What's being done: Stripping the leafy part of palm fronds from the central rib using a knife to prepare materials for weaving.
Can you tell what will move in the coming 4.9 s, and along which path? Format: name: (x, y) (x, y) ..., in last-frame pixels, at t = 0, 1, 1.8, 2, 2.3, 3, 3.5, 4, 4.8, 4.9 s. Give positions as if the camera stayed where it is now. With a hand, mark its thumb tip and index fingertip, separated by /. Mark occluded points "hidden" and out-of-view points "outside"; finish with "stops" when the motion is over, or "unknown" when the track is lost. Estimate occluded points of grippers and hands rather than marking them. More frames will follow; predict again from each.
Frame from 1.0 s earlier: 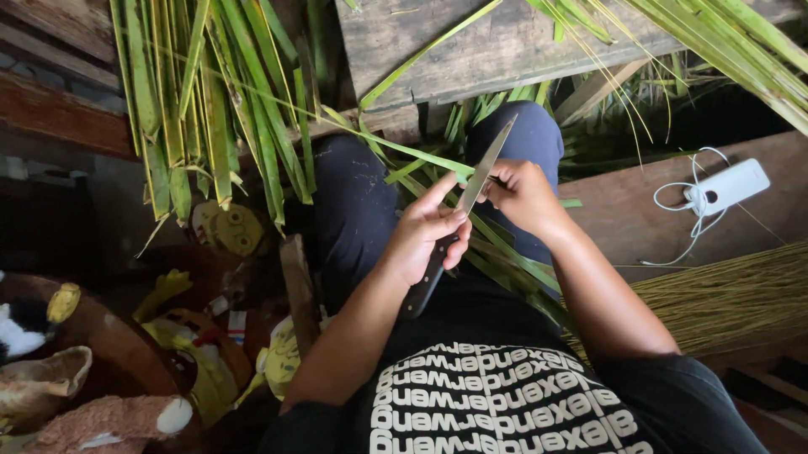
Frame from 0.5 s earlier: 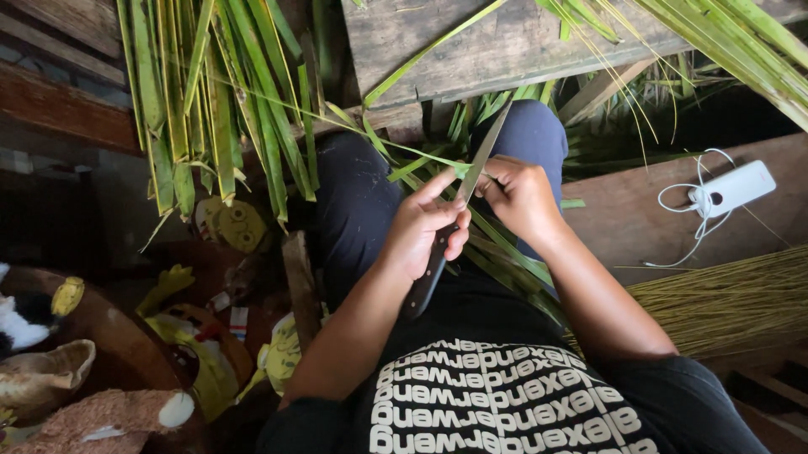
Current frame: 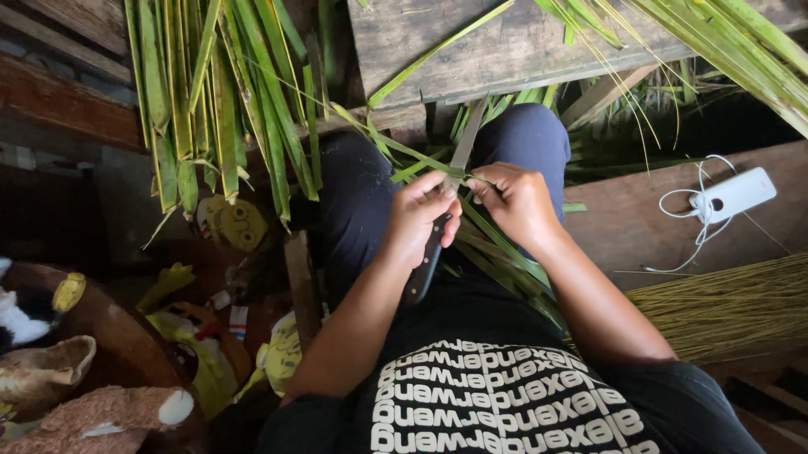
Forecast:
black-handled knife: (447, 197) (409, 165) (401, 153) (458, 188) (425, 168) (460, 197) (460, 198) (458, 196) (464, 206) (464, 207)
palm leaflet with thin central rib: (369, 131) (343, 110) (420, 105) (388, 102) (373, 107) (417, 98) (415, 91) (414, 92) (394, 94) (381, 100)
left hand: (453, 194)/(454, 172) (413, 169)/(410, 145) (404, 153)/(377, 113) (464, 191)/(451, 144) (430, 172)/(415, 128) (457, 206)/(458, 159) (456, 208)/(459, 166) (454, 207)/(460, 167) (468, 215)/(464, 160) (466, 216)/(464, 162)
right hand: (474, 185)/(474, 194) (478, 195)/(464, 185) (499, 173)/(487, 166) (479, 180)/(467, 171) (481, 180)/(475, 190) (476, 179)/(463, 180) (479, 180)/(462, 175) (477, 178)/(471, 184) (483, 182)/(480, 179) (484, 182)/(483, 180)

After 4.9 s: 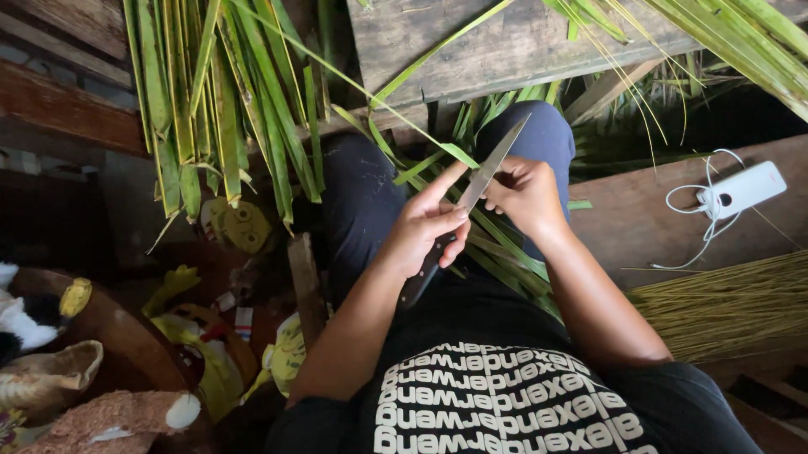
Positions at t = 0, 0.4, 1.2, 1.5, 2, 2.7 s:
black-handled knife: (463, 208) (463, 204) (433, 190) (451, 194) (462, 199) (463, 199)
palm leaflet with thin central rib: (379, 101) (346, 107) (366, 114) (397, 88) (400, 88) (415, 92)
left hand: (466, 217)/(463, 163) (467, 208)/(464, 160) (437, 177)/(427, 145) (454, 192)/(446, 150) (466, 203)/(460, 154) (465, 207)/(460, 158)

